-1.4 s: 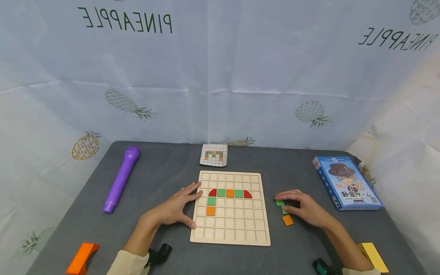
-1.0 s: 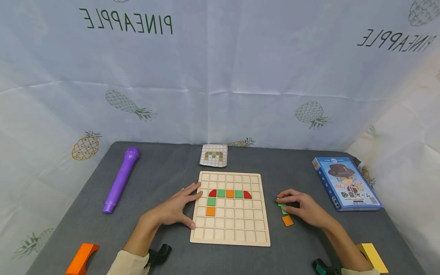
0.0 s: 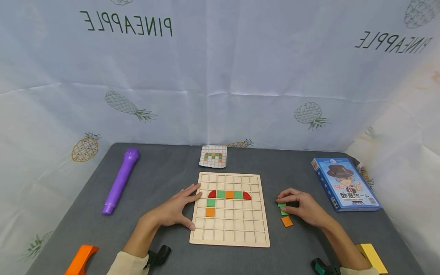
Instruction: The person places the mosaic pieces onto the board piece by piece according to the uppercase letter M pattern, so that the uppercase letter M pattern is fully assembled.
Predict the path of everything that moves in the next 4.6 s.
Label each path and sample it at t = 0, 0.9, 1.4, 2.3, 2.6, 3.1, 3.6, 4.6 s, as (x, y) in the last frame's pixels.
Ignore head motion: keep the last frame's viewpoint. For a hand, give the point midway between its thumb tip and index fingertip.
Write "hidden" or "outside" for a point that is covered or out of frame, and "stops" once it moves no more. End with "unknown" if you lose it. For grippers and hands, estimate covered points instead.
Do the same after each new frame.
green square tile: (281, 204) (273, 198) (257, 200) (236, 202) (232, 203) stops
right hand: (280, 208) (273, 202) (257, 205) (235, 207) (231, 208) (228, 207) stops

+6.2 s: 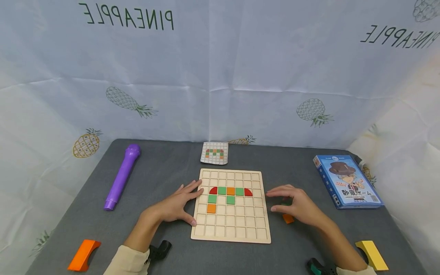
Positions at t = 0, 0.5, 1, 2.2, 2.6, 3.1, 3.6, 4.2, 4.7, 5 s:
green square tile: (286, 207) (286, 207) (286, 207) (286, 210) (287, 211) (286, 206) (279, 200) (262, 196) (251, 200) (251, 201)
right hand: (271, 204) (285, 208) (286, 210) (285, 215) (285, 214) (285, 210) (277, 204) (263, 201) (251, 204) (250, 205)

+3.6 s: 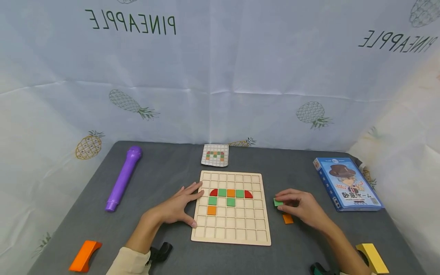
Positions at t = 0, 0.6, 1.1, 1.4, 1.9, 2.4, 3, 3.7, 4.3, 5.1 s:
green square tile: (278, 202) (262, 198) (251, 202) stops
right hand: (277, 206) (262, 203) (251, 206) (250, 207) (249, 209) (249, 209) (249, 209) (260, 206) (284, 208) (288, 218)

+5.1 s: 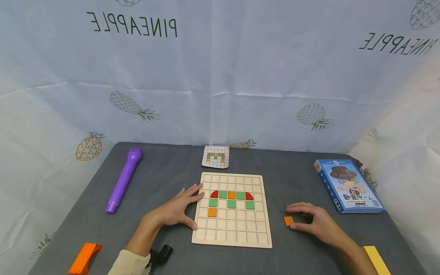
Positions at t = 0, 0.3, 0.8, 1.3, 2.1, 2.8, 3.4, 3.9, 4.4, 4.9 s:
orange square tile: (289, 221) (289, 221) (289, 221) (289, 219) (279, 209) (260, 210) (251, 214) stops
right hand: (289, 220) (288, 223) (290, 223) (290, 221) (280, 214) (259, 216) (252, 218) stops

